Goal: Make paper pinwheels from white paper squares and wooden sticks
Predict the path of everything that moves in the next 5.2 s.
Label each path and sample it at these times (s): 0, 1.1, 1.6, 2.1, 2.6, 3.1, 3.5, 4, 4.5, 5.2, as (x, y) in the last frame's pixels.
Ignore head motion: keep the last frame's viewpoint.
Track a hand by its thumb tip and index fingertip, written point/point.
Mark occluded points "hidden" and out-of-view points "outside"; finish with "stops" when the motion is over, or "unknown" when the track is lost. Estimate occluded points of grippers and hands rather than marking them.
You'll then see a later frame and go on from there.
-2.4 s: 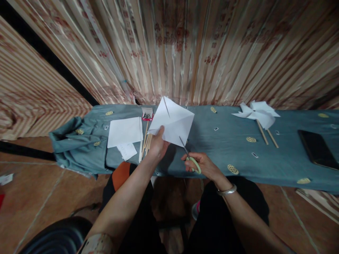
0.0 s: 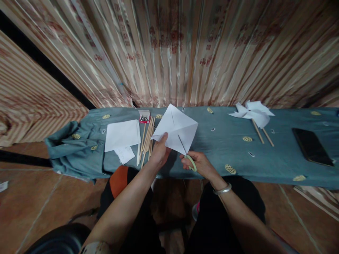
white paper square with diagonal slits: (175, 128) (176, 130) (175, 130) (162, 134) (174, 159) (178, 136) (168, 129) (159, 121) (163, 122) (166, 123)
scissors with light green handles: (188, 156) (188, 155) (188, 156) (203, 163) (197, 148) (210, 135) (196, 138) (179, 161) (179, 158) (180, 156)
left hand: (168, 133)/(168, 127) (169, 133)/(169, 128) (169, 133)/(168, 128) (152, 138)/(151, 132) (163, 153)/(162, 146) (180, 167)/(174, 146) (175, 140)/(167, 130) (166, 129)/(158, 122) (171, 130)/(162, 121) (172, 131)/(166, 124)
right hand: (179, 161)/(179, 160) (179, 161)/(181, 161) (179, 159)/(184, 164) (196, 175)/(199, 172) (184, 162)/(187, 150) (192, 138)/(193, 135) (182, 140)/(184, 137) (171, 167)/(171, 166) (171, 160)/(171, 165) (172, 158)/(173, 164)

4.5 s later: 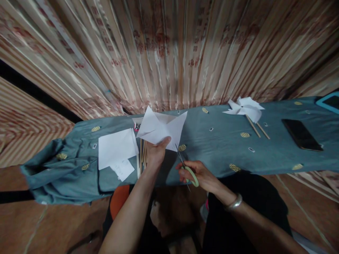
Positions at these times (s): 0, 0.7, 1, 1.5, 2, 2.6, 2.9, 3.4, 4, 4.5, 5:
white paper square with diagonal slits: (162, 129) (165, 129) (166, 130) (166, 130) (166, 131) (166, 131) (170, 134) (171, 133) (175, 134) stops
scissors with light green handles: (184, 167) (185, 164) (185, 164) (185, 164) (185, 164) (186, 164) (186, 162) stops
left hand: (171, 137)/(160, 128) (173, 138)/(165, 131) (174, 138)/(167, 132) (174, 139)/(168, 134) (173, 138)/(166, 133) (169, 138)/(162, 130) (174, 141)/(166, 132) (174, 142)/(167, 133) (177, 144)/(171, 139) (178, 145)/(172, 141) (179, 146)/(174, 142)
right hand: (177, 171)/(177, 175) (178, 169)/(179, 173) (177, 168)/(179, 172) (179, 169)/(178, 173) (177, 171)/(179, 172) (178, 171)/(180, 172) (179, 167)/(180, 170) (179, 168)/(179, 167) (179, 166)/(180, 167) (179, 165)/(180, 167) (178, 163)/(183, 169)

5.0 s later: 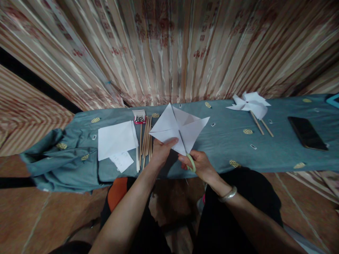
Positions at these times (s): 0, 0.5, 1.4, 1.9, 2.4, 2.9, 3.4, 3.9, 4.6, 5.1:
white paper square with diagonal slits: (178, 128) (176, 129) (186, 142) stops
scissors with light green handles: (187, 154) (187, 155) (220, 137) (219, 136) (224, 138) stops
green and white glue stick: hidden hidden (169, 128) (168, 128) (183, 132) (214, 138) (215, 136) (204, 128) (198, 135) (195, 136)
small white glue stick cap: hidden hidden (160, 134) (160, 134) (174, 138) (168, 131) (166, 131) stops
left hand: (179, 139)/(174, 136) (178, 138)/(172, 134) (182, 151)/(174, 135) (157, 139)/(158, 131) (177, 139)/(176, 135) (170, 135)/(173, 127) (168, 138)/(173, 126) (191, 163)/(189, 149) stops
right hand: (178, 157)/(182, 163) (178, 158)/(180, 164) (222, 144)/(225, 137) (221, 140)/(219, 136) (202, 144)/(198, 138) (220, 131)/(211, 136) (217, 132)/(213, 135) (196, 131)/(198, 131) (192, 141)/(193, 137) (190, 141)/(191, 137)

